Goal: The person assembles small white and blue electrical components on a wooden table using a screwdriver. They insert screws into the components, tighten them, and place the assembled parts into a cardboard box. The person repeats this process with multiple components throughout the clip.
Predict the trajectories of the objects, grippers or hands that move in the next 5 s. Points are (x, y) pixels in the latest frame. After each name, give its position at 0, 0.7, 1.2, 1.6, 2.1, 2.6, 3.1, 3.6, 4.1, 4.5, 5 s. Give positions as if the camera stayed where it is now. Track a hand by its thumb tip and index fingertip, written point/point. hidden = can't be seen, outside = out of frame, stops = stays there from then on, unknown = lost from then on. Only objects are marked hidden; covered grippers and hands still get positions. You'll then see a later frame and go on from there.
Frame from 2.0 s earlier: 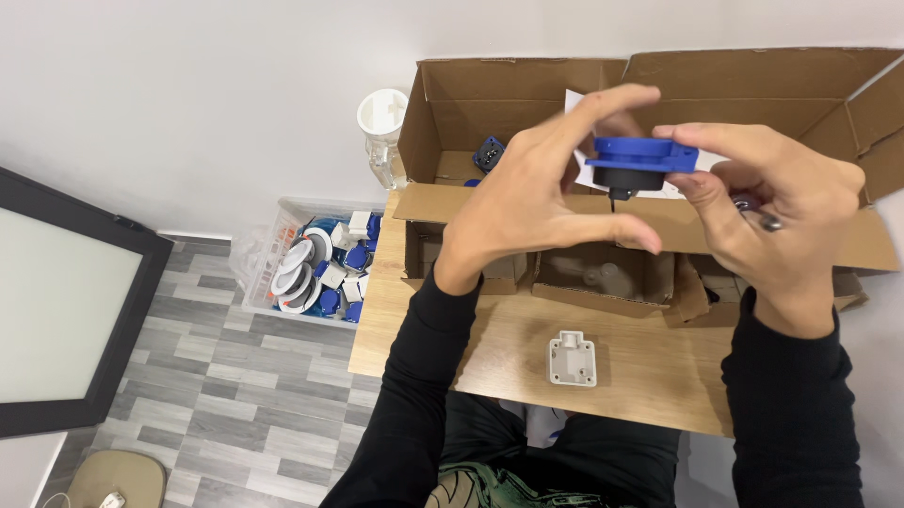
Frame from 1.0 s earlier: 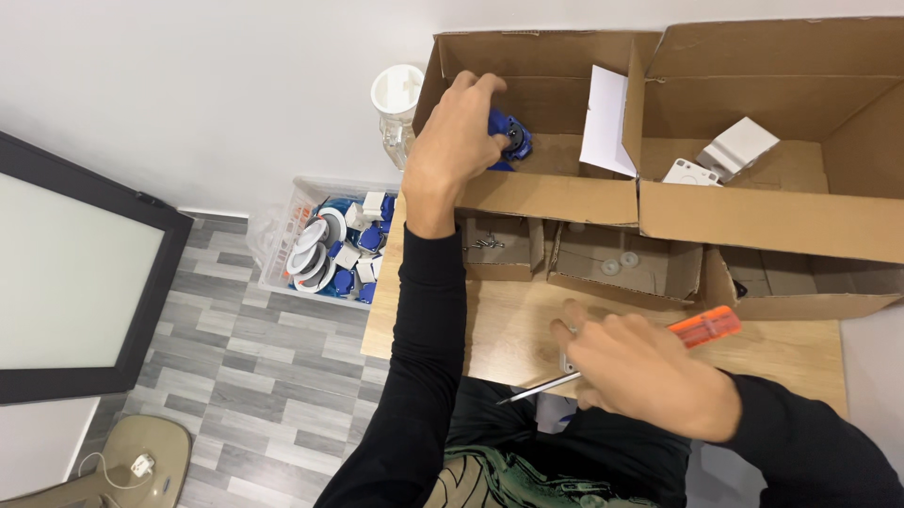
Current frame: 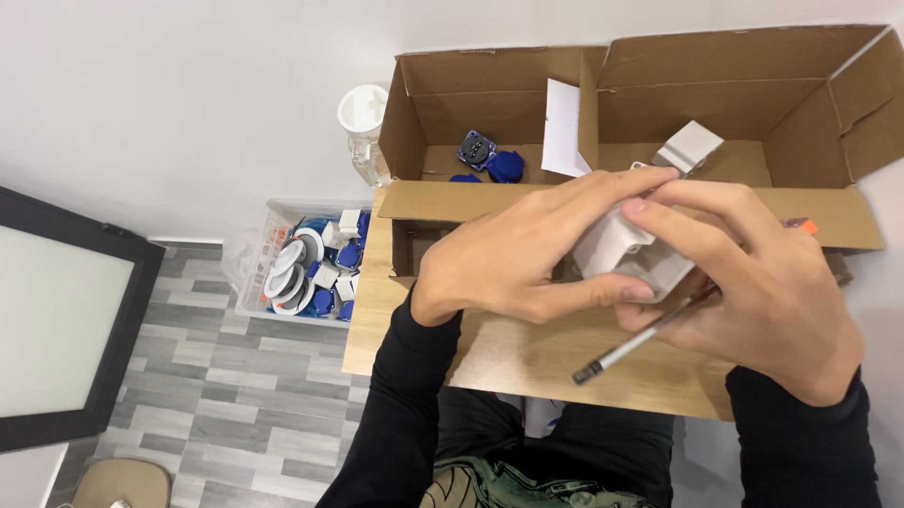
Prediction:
white plastic socket housing: (631, 251) (651, 236) (650, 232) (651, 230) (642, 182) (630, 203) (653, 205) (680, 187) (660, 199) (704, 187) (662, 206)
orange-handled screwdriver: (692, 305) (740, 322) (748, 311) (748, 311) (746, 298) (712, 271) (733, 281) (732, 300) (747, 289) (737, 283) (709, 289)
left hand: (642, 293)/(670, 171) (609, 263)/(655, 148) (611, 258)/(651, 143) (580, 237)/(667, 123) (609, 242)/(629, 100) (639, 280)/(626, 141) (637, 266)/(629, 162) (662, 294)/(637, 120) (637, 244)/(629, 129) (655, 274)/(660, 155) (592, 254)/(634, 154)
right hand: (633, 265)/(633, 207) (626, 290)/(730, 220) (623, 276)/(727, 241) (624, 273)/(724, 249) (642, 288)/(749, 205) (618, 229)/(696, 156) (642, 223)/(737, 178) (662, 256)/(714, 239) (684, 296)/(754, 126) (635, 241)/(764, 141) (670, 219)/(666, 212)

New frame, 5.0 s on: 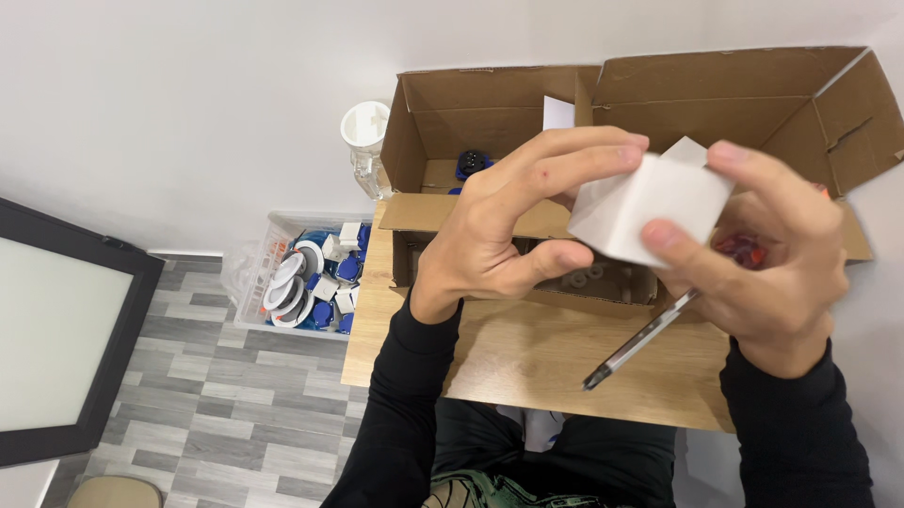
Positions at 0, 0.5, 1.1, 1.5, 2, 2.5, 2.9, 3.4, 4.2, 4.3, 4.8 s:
white plastic socket housing: (650, 209) (637, 193) (644, 191) (623, 199) (618, 146) (643, 152) (732, 159) (733, 191) (747, 269) (747, 269) hidden
orange-handled screwdriver: (699, 292) (730, 290) (724, 287) (711, 276) (761, 253) (730, 212) (786, 155) (805, 176) (608, 412) (603, 412) (689, 422)
left hand: (585, 255)/(624, 161) (593, 236)/(603, 205) (600, 210)/(616, 167) (615, 224)/(599, 182) (632, 197)/(590, 116) (621, 178)/(655, 121) (609, 161)/(607, 124) (573, 166)/(566, 137) (357, 249)/(357, 245) (357, 267)/(351, 261) (430, 260)/(411, 237)
right hand: (661, 225)/(657, 219) (668, 243)/(710, 212) (647, 226)/(697, 215) (629, 262)/(712, 166) (704, 218)/(730, 139) (646, 182)/(694, 116) (719, 172)/(758, 127) (731, 166)/(776, 132) (614, 425)/(538, 399) (624, 431)/(548, 400) (710, 433)/(672, 408)

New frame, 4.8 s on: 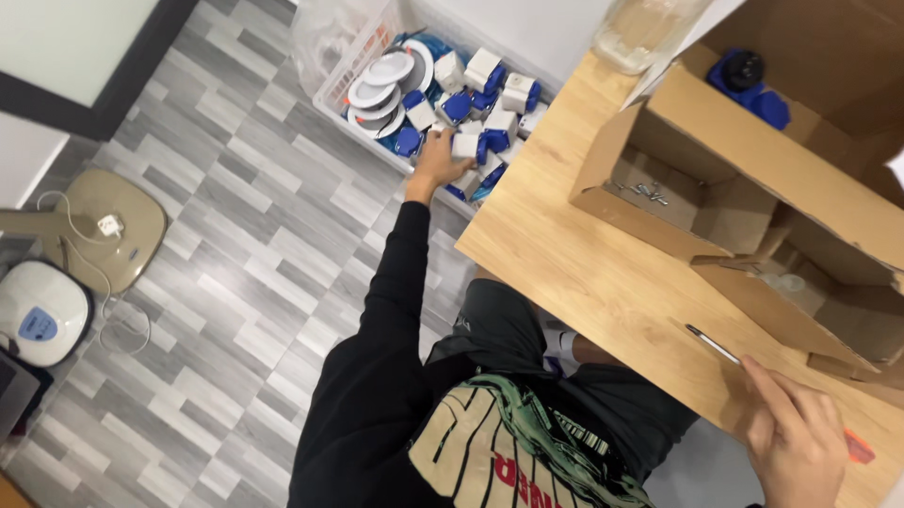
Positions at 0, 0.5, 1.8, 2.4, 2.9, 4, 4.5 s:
orange-handled screwdriver: (777, 384) (806, 385) (800, 321) stops
white socket box with blue cover: (473, 145) (453, 158) (639, 324) (643, 320) (641, 321) (641, 324) (642, 332)
left hand: (477, 161)/(455, 131) (462, 177)/(447, 148) (637, 349)/(653, 303) (662, 334)/(680, 314) (669, 335)/(666, 316) (688, 344)/(679, 319) (665, 332)/(682, 331)
right hand: (786, 391)/(750, 361) (800, 369)/(780, 362) (630, 340)/(659, 290) (631, 328)/(662, 294) (632, 328)/(663, 296) (628, 327)/(662, 294) (626, 332)/(662, 299)

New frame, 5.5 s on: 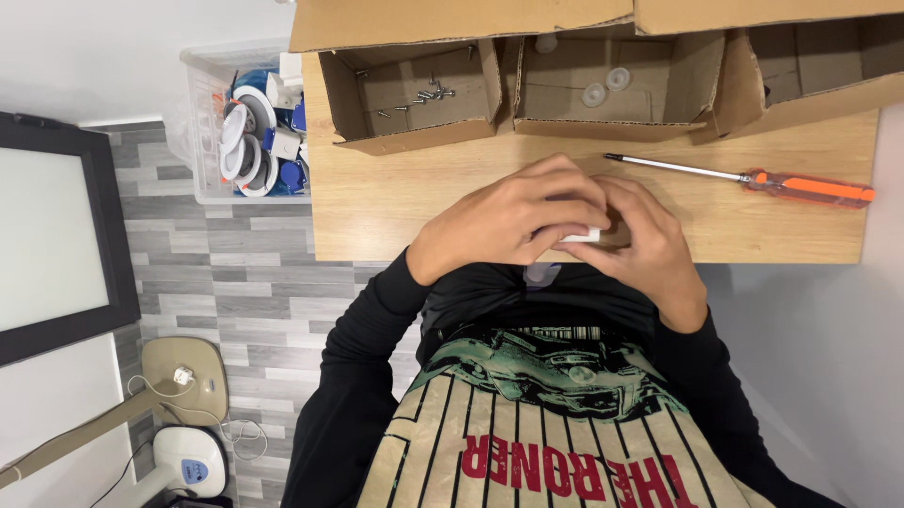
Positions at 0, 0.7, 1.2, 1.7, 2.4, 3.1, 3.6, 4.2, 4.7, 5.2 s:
orange-handled screwdriver: (742, 178) (742, 178) (742, 178) (742, 178) (742, 178) (742, 178) (745, 179) (762, 215) (722, 251) (708, 238)
white socket box with blue cover: (573, 230) (570, 226) (574, 218) (573, 222) (567, 217) (562, 230) (530, 205) (508, 208) (536, 206) (533, 210)
translucent round plastic plug: hidden hidden hidden hidden (568, 95) (539, 95) stops
left hand: (587, 222)/(609, 228) (559, 224)/(615, 234) (600, 233)/(611, 212) (597, 233)/(610, 215) (591, 103)/(594, 81) (575, 244)/(590, 257) (516, 235)/(553, 203) (523, 241)/(513, 192) (563, 226)/(561, 195) (559, 228)/(558, 195)
right hand: (561, 231)/(591, 186) (561, 234)/(592, 183) (559, 234)/(590, 185) (560, 231)/(588, 186) (556, 245)/(586, 186) (672, 220)/(703, 185) (784, 192)/(796, 175) (815, 243)/(847, 233) (814, 266)/(813, 250) (801, 246)/(797, 231)

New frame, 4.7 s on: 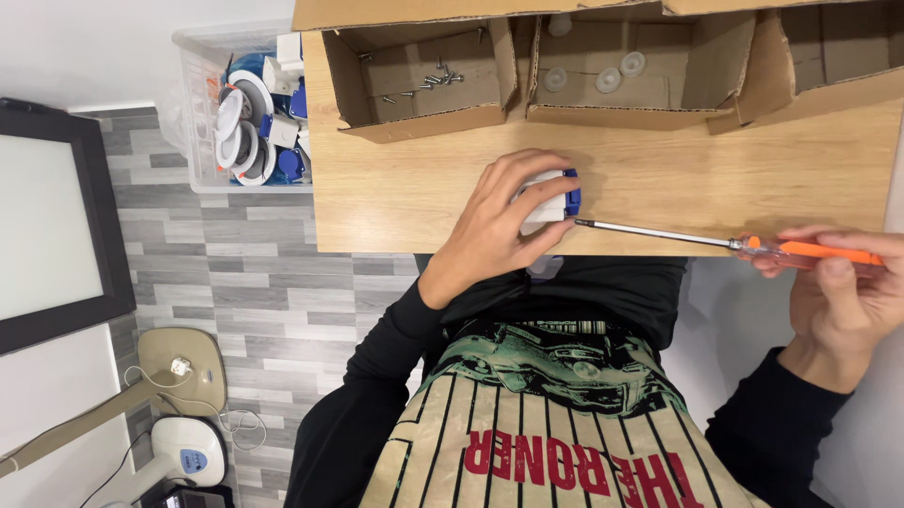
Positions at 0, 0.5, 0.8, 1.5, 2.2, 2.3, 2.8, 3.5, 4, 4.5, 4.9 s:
orange-handled screwdriver: (736, 244) (720, 231) (714, 240) (707, 247) stops
right hand: (831, 260)/(830, 243) (818, 239)/(813, 223) (806, 226)/(773, 241) (768, 261)/(763, 235) (748, 269)/(769, 238) (747, 270)/(771, 245) (767, 247)/(761, 238) (767, 239)/(766, 236) (759, 253)/(769, 221) (759, 267)/(779, 253) (765, 250)/(769, 237)

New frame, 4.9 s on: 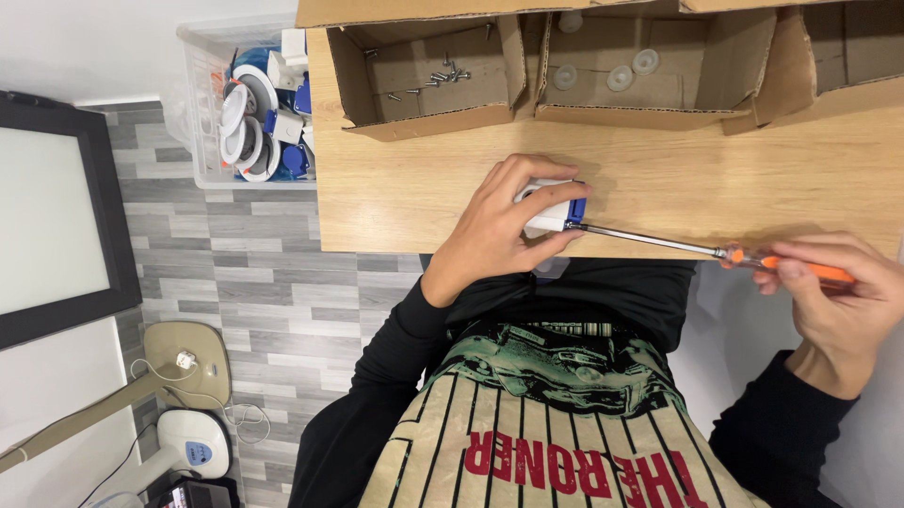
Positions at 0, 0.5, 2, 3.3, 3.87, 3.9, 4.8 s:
orange-handled screwdriver: (719, 253) (716, 251) (721, 258) (728, 255) (727, 256) (727, 256) (756, 253)
left hand: (581, 228)/(585, 192) (582, 228)/(586, 192) (569, 227)/(584, 193) (566, 229)/(586, 193) (566, 228)/(584, 192) (566, 228)/(584, 192) (579, 222)/(583, 213)
right hand: (778, 255)/(782, 242) (776, 280)/(783, 228) (806, 254)/(781, 252) (768, 289)/(807, 258) (786, 279)/(804, 271) (784, 280)/(802, 272) (808, 280)/(832, 286)

